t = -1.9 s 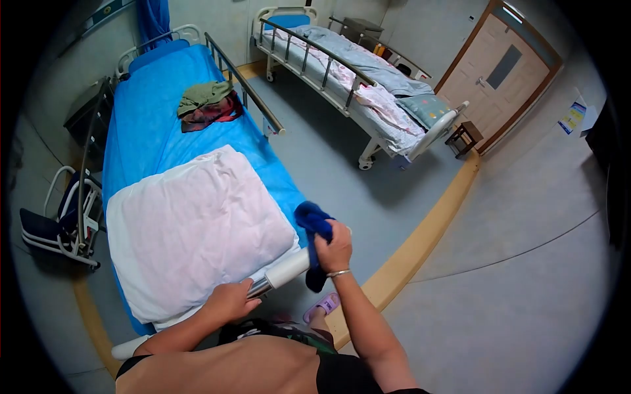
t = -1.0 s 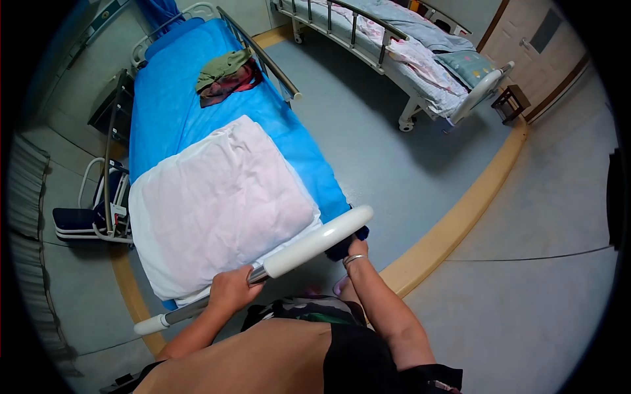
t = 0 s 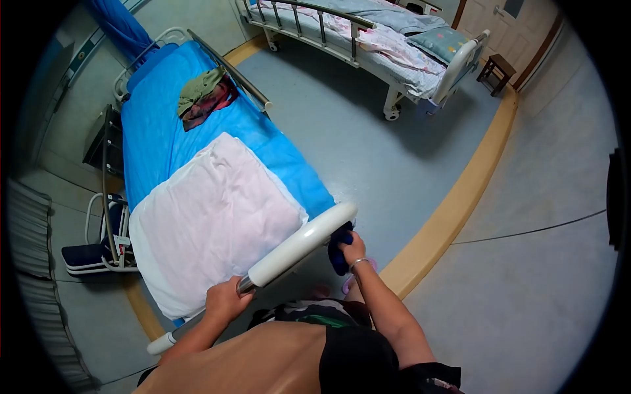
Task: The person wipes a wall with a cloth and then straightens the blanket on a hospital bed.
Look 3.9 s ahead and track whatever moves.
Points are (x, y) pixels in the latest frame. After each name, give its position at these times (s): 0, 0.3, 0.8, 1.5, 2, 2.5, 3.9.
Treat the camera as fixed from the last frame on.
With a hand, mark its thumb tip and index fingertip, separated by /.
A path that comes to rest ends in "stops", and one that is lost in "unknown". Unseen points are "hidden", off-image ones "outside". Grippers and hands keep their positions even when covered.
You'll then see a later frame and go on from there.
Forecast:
dark blue cleaning cloth: (339, 245) (358, 215) (245, 252) (352, 235) (372, 185) (422, 153) (463, 45)
left hand: (252, 293)/(241, 284) (252, 293)/(241, 284) (251, 295)/(241, 283) (341, 240)/(339, 210) (343, 230)/(331, 206) (339, 231)/(326, 214) (409, 77)/(407, 75)
right hand: (341, 243)/(347, 230) (357, 214)/(363, 203) (261, 269)/(254, 251) (354, 223)/(355, 224) (380, 182)/(372, 177) (424, 146)/(424, 146) (458, 38)/(458, 34)

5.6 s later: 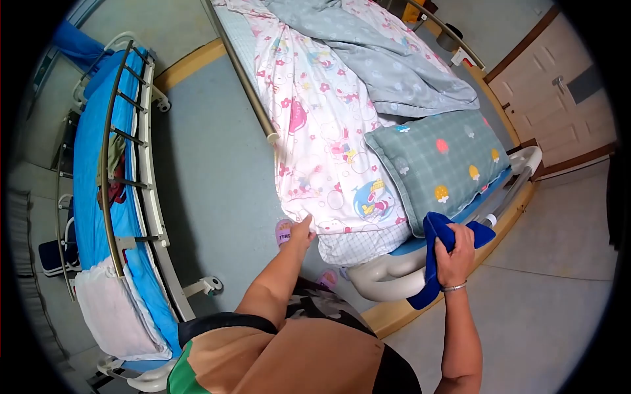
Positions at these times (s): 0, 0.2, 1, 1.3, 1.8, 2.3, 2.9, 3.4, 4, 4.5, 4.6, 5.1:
dark blue cleaning cloth: (440, 251) (440, 250) (441, 249) (440, 255) (441, 257) (340, 207) (250, 108) (232, 66) (218, 35) (213, 22) (212, 20) (206, 12)
pink floral bed sheet: (317, 110) (320, 112) (316, 107) (321, 68) stops
left hand: (309, 216)/(309, 220) (331, 234)/(327, 238) (340, 258)/(337, 239) (314, 295)/(312, 289) (284, 274)/(281, 266) (263, 261)/(263, 255) (179, 235)/(179, 234) (194, 201)/(197, 202) (178, 125)/(180, 127) (174, 98)/(176, 101) (174, 90)/(175, 93) (198, 14)/(202, 6)
right hand: (441, 240)/(449, 228) (441, 239)/(449, 228) (441, 241)/(451, 229) (441, 242)/(451, 230) (439, 244)/(450, 232) (347, 186)/(355, 171) (247, 103)/(256, 84) (230, 59)/(236, 45) (217, 31)/(222, 21) (212, 21)/(218, 12) (212, 20)/(217, 10) (211, 13)/(220, 8)

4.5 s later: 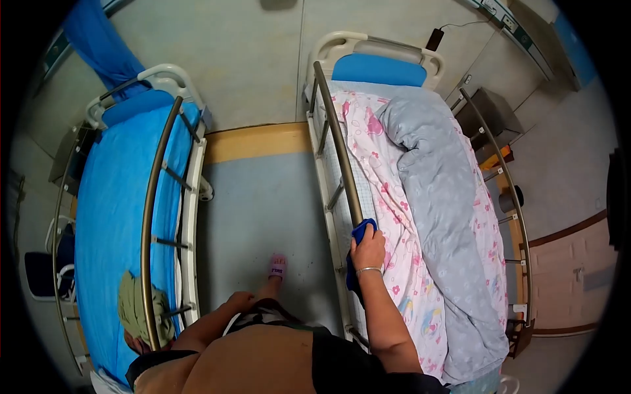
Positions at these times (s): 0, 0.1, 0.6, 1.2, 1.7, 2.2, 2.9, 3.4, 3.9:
dark blue cleaning cloth: (358, 251) (356, 241) (351, 211) (368, 200) (365, 204) (371, 199) stops
pink floral bed sheet: (404, 254) (404, 254) (404, 254) (390, 261) (381, 260) (392, 261) (376, 240) (378, 248) (416, 203)
left hand: (254, 301)/(252, 297) (253, 285)/(251, 280) (341, 222)/(352, 200) (353, 209)/(362, 199) (347, 211)/(361, 200) (350, 201)/(362, 193) (353, 200)/(364, 191) (352, 199)/(365, 192) (346, 201)/(370, 196)
right hand: (355, 240)/(370, 227) (354, 234)/(369, 220) (352, 204)/(368, 200) (396, 227)/(401, 222) (367, 235)/(366, 235) (400, 222)/(401, 222) (358, 225)/(359, 225) (362, 294)/(365, 298) (350, 202)/(373, 190)

